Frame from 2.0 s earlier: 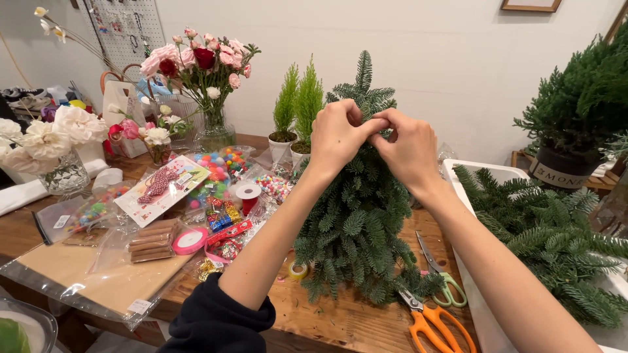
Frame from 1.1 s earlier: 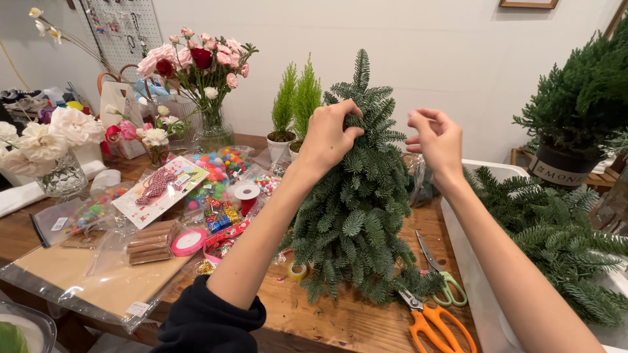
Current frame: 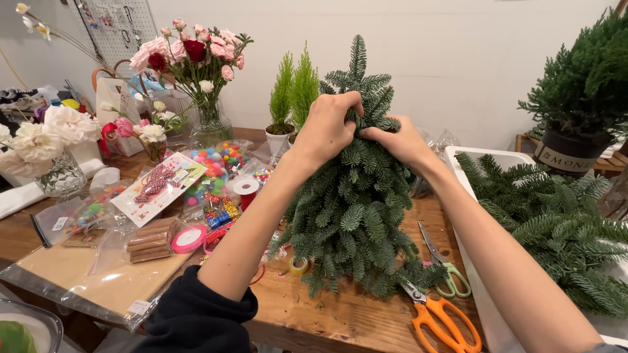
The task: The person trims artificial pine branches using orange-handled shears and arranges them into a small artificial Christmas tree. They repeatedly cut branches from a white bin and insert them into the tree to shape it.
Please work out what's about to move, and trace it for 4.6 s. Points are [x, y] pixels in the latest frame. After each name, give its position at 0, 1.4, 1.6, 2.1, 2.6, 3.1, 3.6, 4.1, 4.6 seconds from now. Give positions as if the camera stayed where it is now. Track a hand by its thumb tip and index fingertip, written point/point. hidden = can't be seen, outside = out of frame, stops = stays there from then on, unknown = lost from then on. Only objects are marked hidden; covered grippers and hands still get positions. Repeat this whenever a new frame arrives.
small fir sprig: [357, 116] [363, 118] [364, 117] [366, 119] [362, 117] [369, 116] [373, 118] [375, 118] [366, 109]
left hand: [347, 122]/[359, 118] [346, 124]/[361, 122] [347, 125]/[361, 123] [347, 126]/[363, 126] [352, 128]/[363, 117] [352, 124]/[366, 115] [352, 125]/[369, 115] [350, 130]/[370, 119] [357, 133]/[360, 96]
right hand: [354, 133]/[365, 139] [364, 135]/[372, 140] [363, 134]/[371, 138] [366, 135]/[374, 141] [364, 135]/[374, 142] [366, 136]/[374, 142] [373, 136]/[376, 144] [370, 137]/[375, 144] [346, 133]/[371, 113]

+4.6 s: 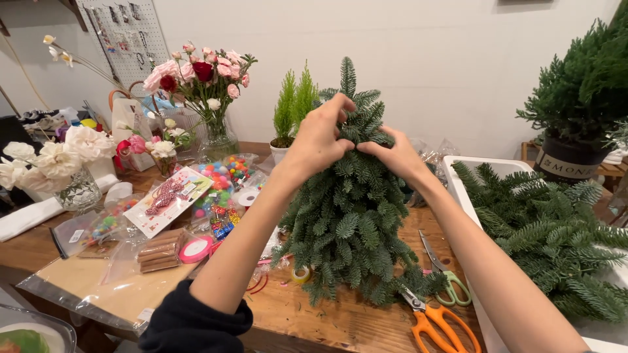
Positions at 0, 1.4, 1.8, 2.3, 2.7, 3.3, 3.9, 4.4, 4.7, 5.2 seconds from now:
orange-handled shears: [430, 316] [430, 316] [430, 316] [422, 318] [421, 330] [429, 305] [461, 327] [462, 327] [460, 332] [458, 323]
forked fir sprig: [424, 282] [424, 282] [424, 282] [424, 282] [424, 282] [424, 282] [424, 282] [439, 277] [464, 240] [464, 222]
left hand: [349, 146]/[350, 111] [325, 128]/[319, 123] [322, 140]/[319, 140] [469, 244]/[466, 250] [556, 305]/[555, 286] [535, 273]/[532, 265] [438, 257]/[441, 258] [427, 278]/[423, 271] [457, 234]/[441, 212] [438, 218]/[442, 205]
right hand: [338, 146]/[363, 127] [394, 120]/[384, 118] [423, 257]/[403, 251] [430, 335]/[434, 313] [422, 330]/[429, 317] [427, 302]/[441, 292] [450, 314]/[447, 327] [450, 321]/[451, 331] [439, 330]/[444, 325] [466, 304]/[434, 314]

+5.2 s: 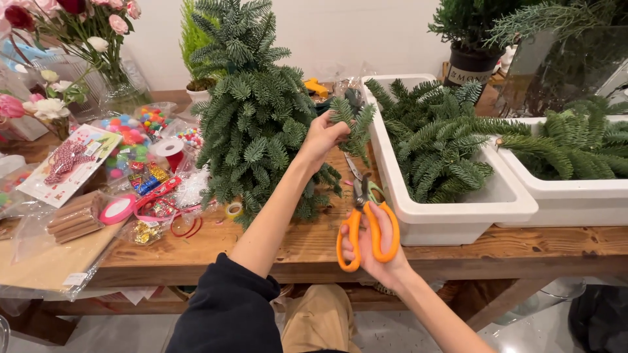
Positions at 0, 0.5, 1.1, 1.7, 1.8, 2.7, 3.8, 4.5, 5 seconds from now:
orange-handled shears: [364, 218] [364, 198] [355, 193] [355, 206] [356, 206] [468, 183] [512, 169] [514, 161] [514, 156]
forked fir sprig: [352, 126] [353, 139] [349, 149] [352, 167] [353, 166] [379, 106] [441, 118] [439, 116] [445, 116]
left hand: [348, 133]/[350, 120] [349, 148]/[353, 131] [349, 155]/[334, 132] [356, 171]/[340, 156] [357, 170]/[341, 155] [373, 120]/[340, 106] [433, 131]/[396, 123] [431, 129]/[396, 123] [435, 124]/[433, 123]
right hand: [370, 201]/[346, 216] [381, 175]/[345, 194] [377, 169]/[341, 192] [362, 183]/[346, 207] [362, 183]/[347, 207] [435, 197]/[456, 172] [481, 191]/[505, 173] [483, 187]/[512, 161] [481, 185]/[515, 143]

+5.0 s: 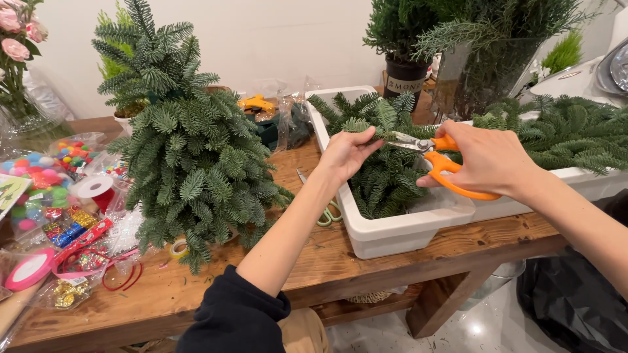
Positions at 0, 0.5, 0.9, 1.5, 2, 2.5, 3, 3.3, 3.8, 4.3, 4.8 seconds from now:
orange-handled shears: [442, 155] [435, 162] [433, 162] [429, 164] [436, 159] [439, 161] [444, 159] [440, 162] [442, 160] [365, 133] [268, 137]
forked fir sprig: [375, 124] [373, 127] [369, 125] [371, 129] [366, 125] [370, 126] [365, 124] [368, 128] [365, 126] [324, 111] [210, 120]
left hand: [372, 130]/[371, 129] [371, 135]/[363, 134] [369, 135]/[340, 134] [371, 137]/[364, 132] [368, 135]/[338, 129] [370, 138]/[340, 133] [365, 139]/[338, 129] [369, 142]/[362, 126] [363, 141]/[339, 129] [337, 113]/[319, 106] [205, 139]/[210, 111]
right hand: [418, 184]/[442, 142] [416, 182]/[434, 159] [412, 183]/[434, 161] [411, 188]/[421, 164] [412, 180]/[437, 164] [416, 182]/[438, 171] [423, 179]/[439, 166] [418, 179]/[434, 170] [421, 175]/[436, 174] [348, 149]/[356, 129] [231, 141]/[250, 126]

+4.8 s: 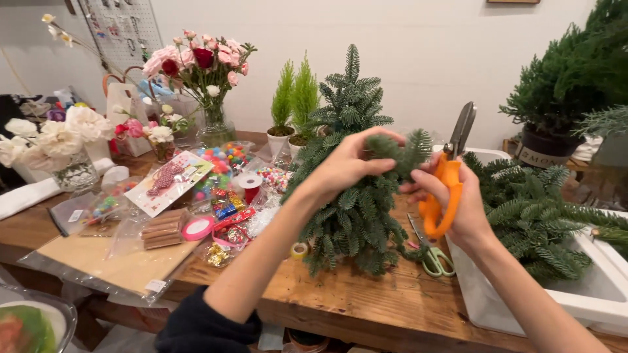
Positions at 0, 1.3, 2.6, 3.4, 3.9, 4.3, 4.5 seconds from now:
orange-handled shears: [446, 176] [414, 204] [419, 283] stops
forked fir sprig: [402, 152] [303, 106] [329, 108] [322, 108] [323, 101] [331, 101] [331, 101]
left hand: [394, 165]/[403, 145] [317, 115]/[307, 103] [341, 120]/[317, 106] [325, 121]/[320, 111] [329, 109]/[327, 104] [336, 106]/[337, 98] [334, 108]/[335, 100]
right hand: [413, 172]/[430, 164] [387, 207]/[395, 207] [413, 255]/[419, 258] [343, 122]/[373, 77] [351, 121]/[373, 81] stops

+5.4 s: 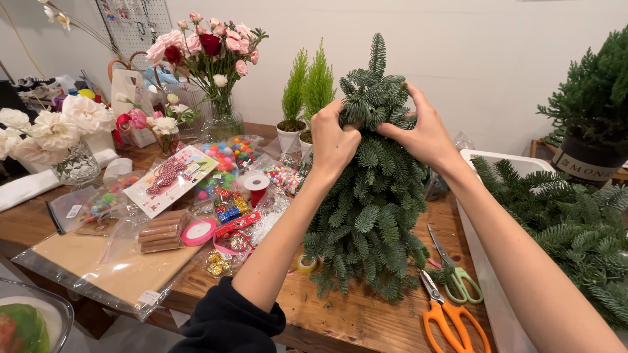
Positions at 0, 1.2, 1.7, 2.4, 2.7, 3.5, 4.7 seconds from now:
left hand: [342, 124]/[355, 115] [344, 138]/[358, 126] [330, 125]/[319, 104] [330, 117]/[327, 108] [337, 119]/[331, 108] [359, 106]/[354, 98] [358, 144]/[354, 130]
right hand: [376, 127]/[405, 84] [377, 127]/[405, 83] [375, 127]/[408, 91] [348, 144]/[404, 74] [356, 140]/[401, 74] [385, 121]/[378, 118] [456, 166]/[447, 146]

